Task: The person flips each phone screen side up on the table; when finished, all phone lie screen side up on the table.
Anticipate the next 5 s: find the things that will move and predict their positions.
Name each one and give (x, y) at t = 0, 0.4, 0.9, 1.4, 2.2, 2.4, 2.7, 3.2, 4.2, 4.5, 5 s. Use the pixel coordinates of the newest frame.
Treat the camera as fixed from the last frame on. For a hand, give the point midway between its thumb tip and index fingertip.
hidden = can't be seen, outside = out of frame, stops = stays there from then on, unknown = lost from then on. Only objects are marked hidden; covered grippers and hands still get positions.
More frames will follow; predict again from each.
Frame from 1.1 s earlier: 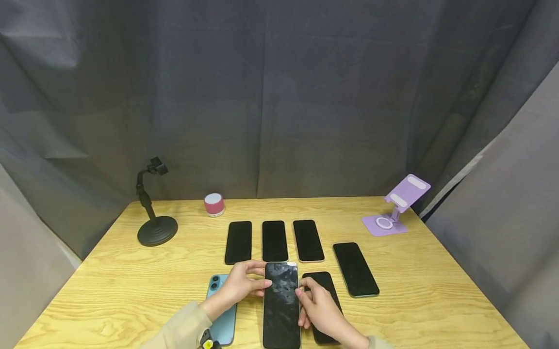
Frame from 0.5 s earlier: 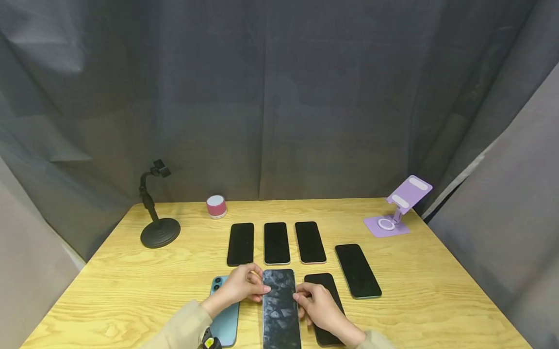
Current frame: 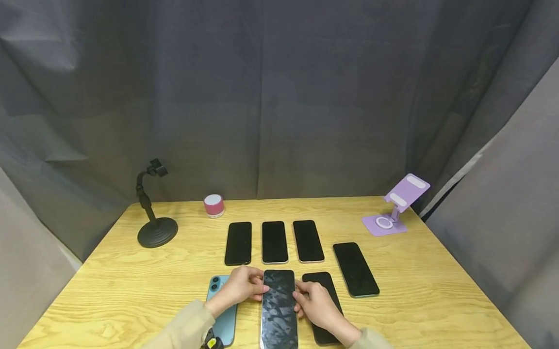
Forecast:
left hand: (276, 278) (275, 283) (275, 281) (276, 288) (274, 289) (274, 290) (275, 289) (273, 277) (229, 271) (232, 276) (233, 280)
right hand: (300, 284) (295, 290) (296, 292) (296, 287) (298, 290) (298, 291) (298, 291) (291, 279) (239, 317) stops

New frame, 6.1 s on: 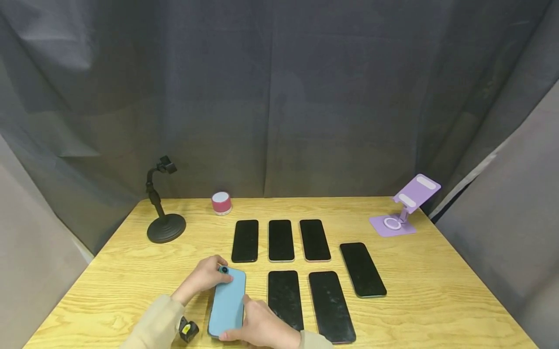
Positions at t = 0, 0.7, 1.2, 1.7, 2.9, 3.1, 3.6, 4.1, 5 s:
light blue smartphone: (227, 302) (233, 300) (233, 299) (236, 300) (240, 299) (238, 300) (236, 303) stops
left hand: (238, 269) (244, 273) (253, 265) (257, 260) (243, 271) (242, 270) (240, 274) (239, 277) (240, 279)
right hand: (239, 308) (235, 301) (236, 300) (242, 287) (259, 287) (259, 288) (257, 291) (254, 297) (256, 292)

